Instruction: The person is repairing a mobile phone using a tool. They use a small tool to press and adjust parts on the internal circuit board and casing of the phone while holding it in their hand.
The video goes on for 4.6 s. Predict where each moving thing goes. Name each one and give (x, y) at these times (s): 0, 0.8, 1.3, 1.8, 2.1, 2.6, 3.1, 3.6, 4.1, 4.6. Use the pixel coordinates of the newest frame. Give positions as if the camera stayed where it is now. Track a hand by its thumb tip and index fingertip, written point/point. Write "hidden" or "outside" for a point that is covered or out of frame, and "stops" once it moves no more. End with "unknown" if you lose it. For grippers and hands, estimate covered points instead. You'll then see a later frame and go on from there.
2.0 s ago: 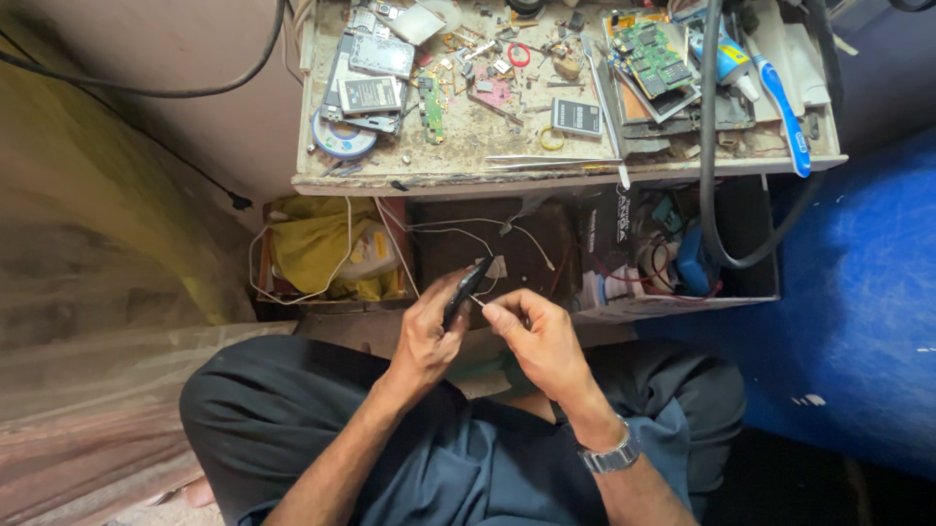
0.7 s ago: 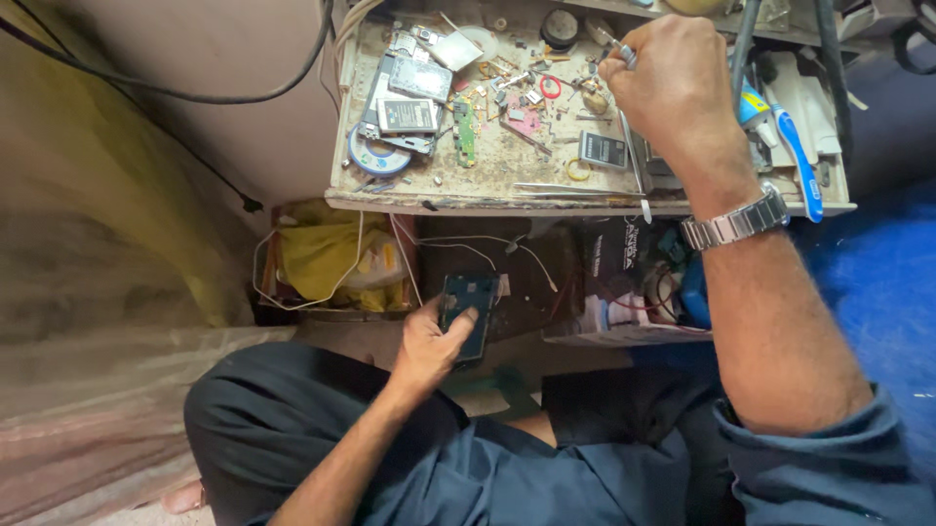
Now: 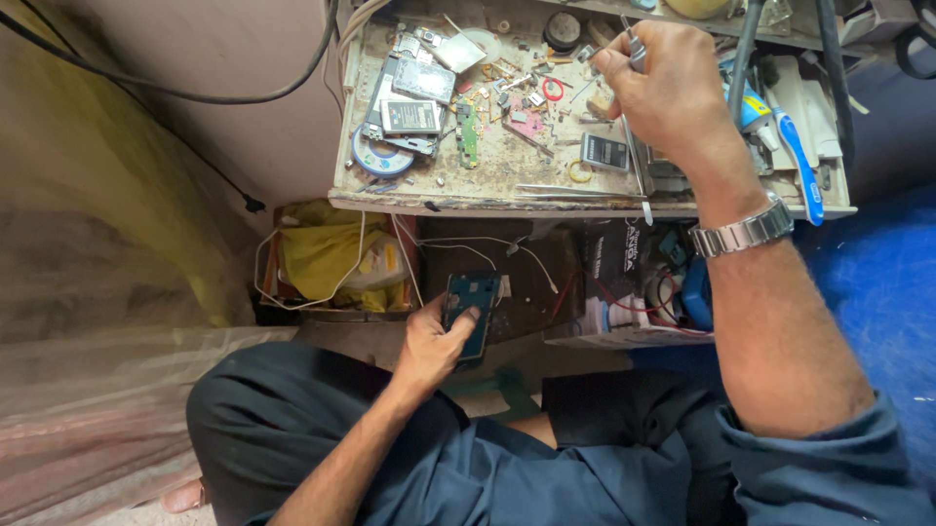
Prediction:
small silver screwdriver: (636, 51) (641, 56) (639, 69) (640, 69) (675, 47) (605, 64) (619, 90) (667, 52) (723, 32) outside
right hand: (593, 59)/(608, 65) (599, 73)/(588, 61) (632, 77)/(628, 53) (638, 83)/(627, 64) (653, 56)/(642, 54) (586, 77)/(574, 67) (624, 106)/(641, 92) (633, 82)/(636, 74) (666, 50)/(667, 40) outside

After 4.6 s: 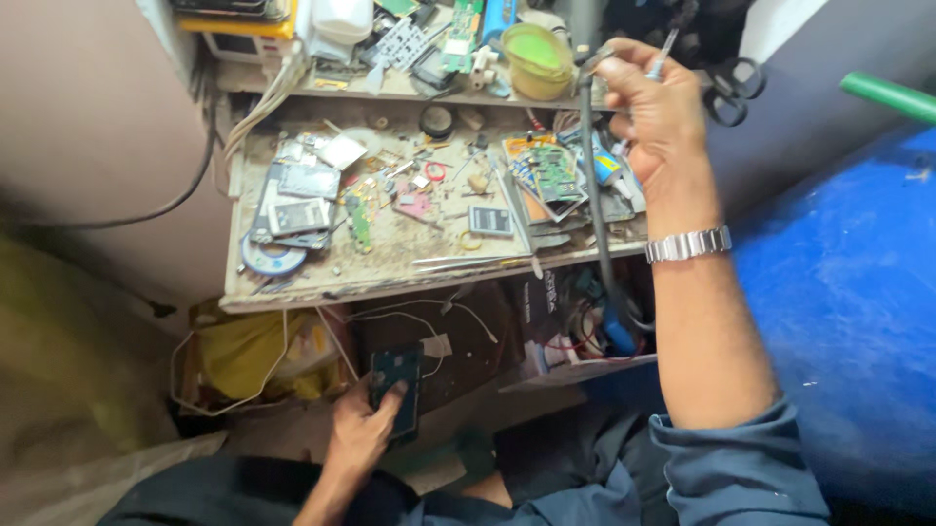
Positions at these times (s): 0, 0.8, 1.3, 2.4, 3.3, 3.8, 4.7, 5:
small silver screwdriver: (658, 66) (765, 25) hidden (511, 157) (497, 174) (491, 173) (502, 177) (494, 183)
large green circuit board: (553, 175) (553, 175) (553, 175) hidden hidden (488, 199) (512, 192) (510, 192)
right hand: (603, 67)/(611, 51) (723, 3)/(733, 12) (511, 209)/(563, 136) (490, 171)/(497, 151) (486, 189)/(488, 172) (470, 210)/(480, 160) (484, 211)/(494, 170) (472, 196)/(478, 181)

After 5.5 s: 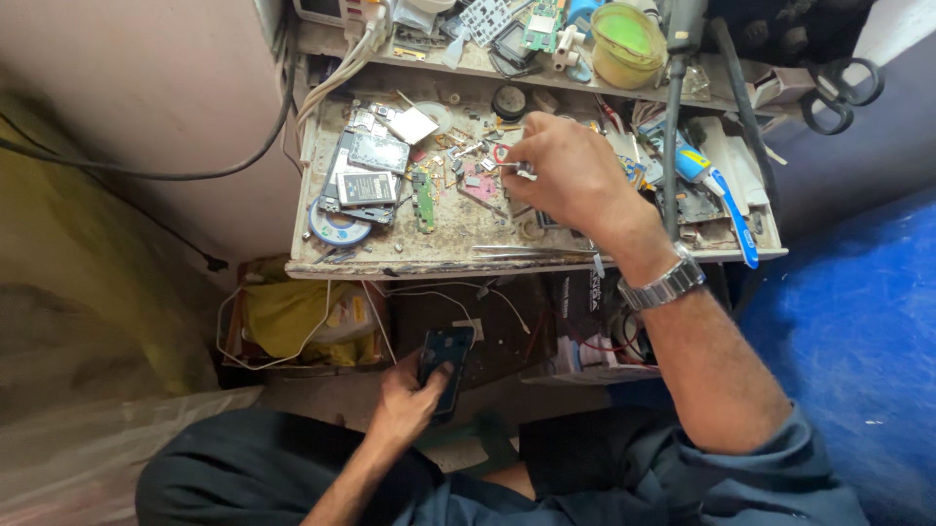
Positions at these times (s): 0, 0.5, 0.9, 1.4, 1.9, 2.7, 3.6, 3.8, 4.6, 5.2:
opened phone with teal interior: (445, 368) (442, 374) (459, 394) (455, 384) (456, 385) (457, 385) (452, 376) (451, 376) (454, 384) (466, 406)
small silver screwdriver: (524, 169) (584, 237) (502, 393) (523, 385) (510, 396) (509, 394) (515, 387) (514, 388) (511, 374) (494, 403)
left hand: (445, 368)/(445, 364) (445, 361)/(417, 314) (460, 376)/(470, 373) (453, 369)/(463, 371) (453, 370)/(462, 372) (455, 372)/(465, 370) (451, 377)/(463, 368) (450, 377)/(462, 371) (455, 377)/(465, 381) (468, 391)/(477, 396)
right hand: (510, 180)/(508, 162) (552, 231)/(566, 238) (476, 384)/(478, 370) (492, 388)/(496, 357) (499, 405)/(510, 381) (498, 400)/(505, 378) (531, 384)/(515, 386) (532, 384)/(515, 387) (510, 389)/(503, 362) (484, 406)/(480, 384)

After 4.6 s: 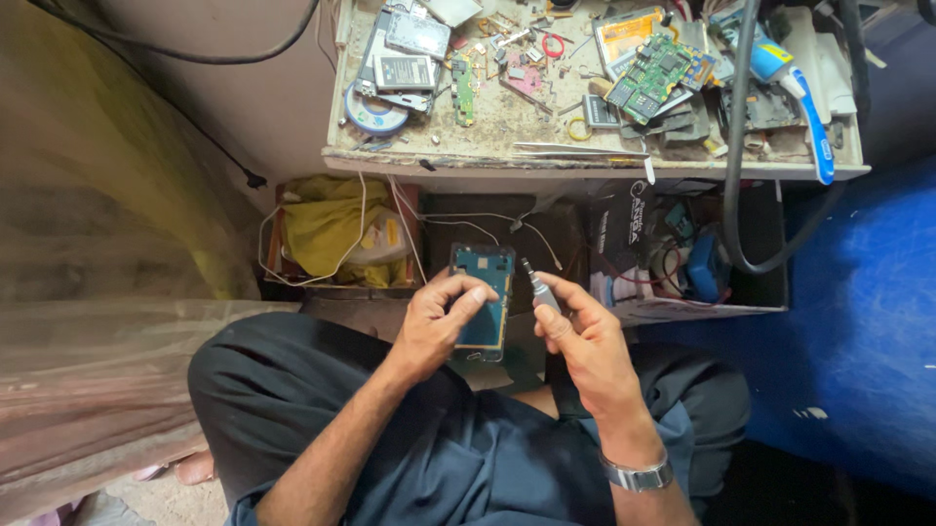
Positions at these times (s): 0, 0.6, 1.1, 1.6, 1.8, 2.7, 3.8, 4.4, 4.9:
opened phone with teal interior: (481, 302) (492, 327) (485, 313) (480, 303) (488, 305) (499, 296) stops
small silver screwdriver: (543, 297) (522, 322) (570, 237) (622, 101) (592, 257) (554, 304) stops
left hand: (483, 295)/(493, 302) (496, 311)/(505, 319) (493, 310)/(503, 300) (479, 289)/(453, 221) (479, 289)/(464, 227) (486, 294)/(476, 233) (488, 288)/(487, 247) stops
right hand: (540, 311)/(535, 285) (511, 325)/(508, 302) (546, 222)/(559, 220) (599, 89)/(608, 80) (558, 247)/(550, 243) (523, 300)/(518, 283) (528, 296)/(536, 278) stops

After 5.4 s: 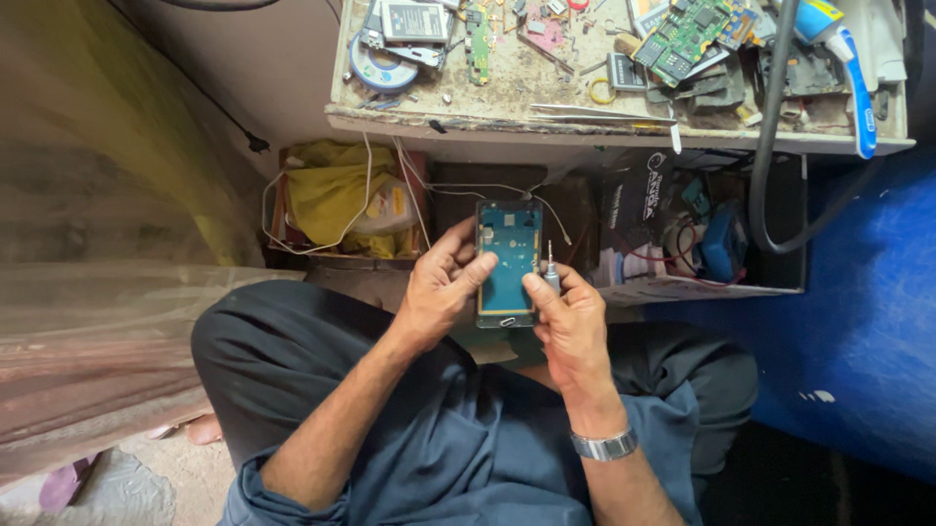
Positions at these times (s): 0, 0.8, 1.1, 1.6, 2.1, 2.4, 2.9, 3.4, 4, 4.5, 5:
opened phone with teal interior: (509, 263) (518, 266) (515, 268) (515, 271) (511, 279) (513, 275) (514, 278) (510, 282) (509, 272) (547, 252) (545, 255)
small silver screwdriver: (551, 275) (560, 272) (554, 275) (563, 278) (568, 282) (569, 282) (572, 283) (572, 285) (565, 275) (599, 266) (602, 270)
left hand: (486, 257)/(489, 217) (488, 262)/(493, 229) (490, 274)/(487, 228) (489, 271)/(488, 231) (478, 269)/(475, 250) (478, 264)/(480, 240) (472, 259)/(479, 239) (469, 261)/(466, 249) (470, 261)/(463, 254) (472, 267)/(467, 262) (453, 249)/(458, 248)
right hand: (531, 280)/(532, 272) (539, 277)/(532, 281) (537, 278)/(524, 284) (537, 279)/(527, 284) (535, 286)/(530, 285) (538, 285)/(533, 283) (542, 286)/(537, 285) (538, 291)/(536, 286) (539, 276)/(530, 278) (574, 261)/(564, 263) (573, 266)/(564, 267)

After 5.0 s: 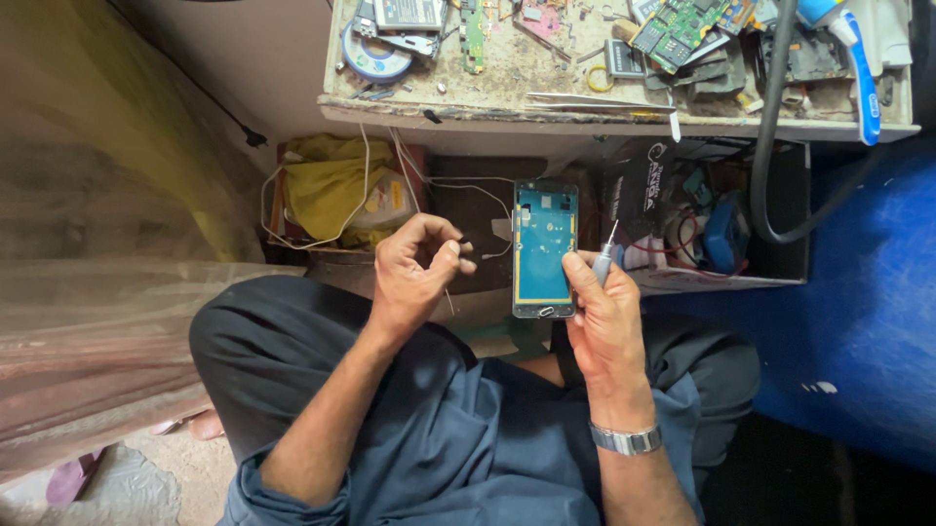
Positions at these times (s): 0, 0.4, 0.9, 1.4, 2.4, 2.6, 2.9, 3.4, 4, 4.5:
opened phone with teal interior: (546, 248) (546, 248) (536, 247) (515, 238) (512, 234) (515, 236) (515, 238) (510, 229) stops
small silver screwdriver: (603, 263) (604, 261) (597, 262) (593, 271) (536, 306) (536, 304) (536, 302) (583, 284) (555, 277) (550, 280)
left hand: (452, 243)/(457, 241) (452, 229)/(451, 237) (464, 241)/(454, 202) (499, 273)/(444, 194) (493, 272)/(439, 188) (495, 277)/(445, 192) (496, 276)/(445, 191) (493, 271)/(438, 187) (500, 284)/(450, 192) (495, 284)/(450, 195)
right hand: (573, 259)/(564, 260) (575, 257)/(564, 259) (566, 258)/(558, 258) (557, 262)/(561, 255) (514, 305)/(519, 293) (518, 304)/(525, 292) (520, 305)/(524, 290) (548, 277)/(557, 268) (530, 280)/(535, 274) (519, 286)/(526, 272)

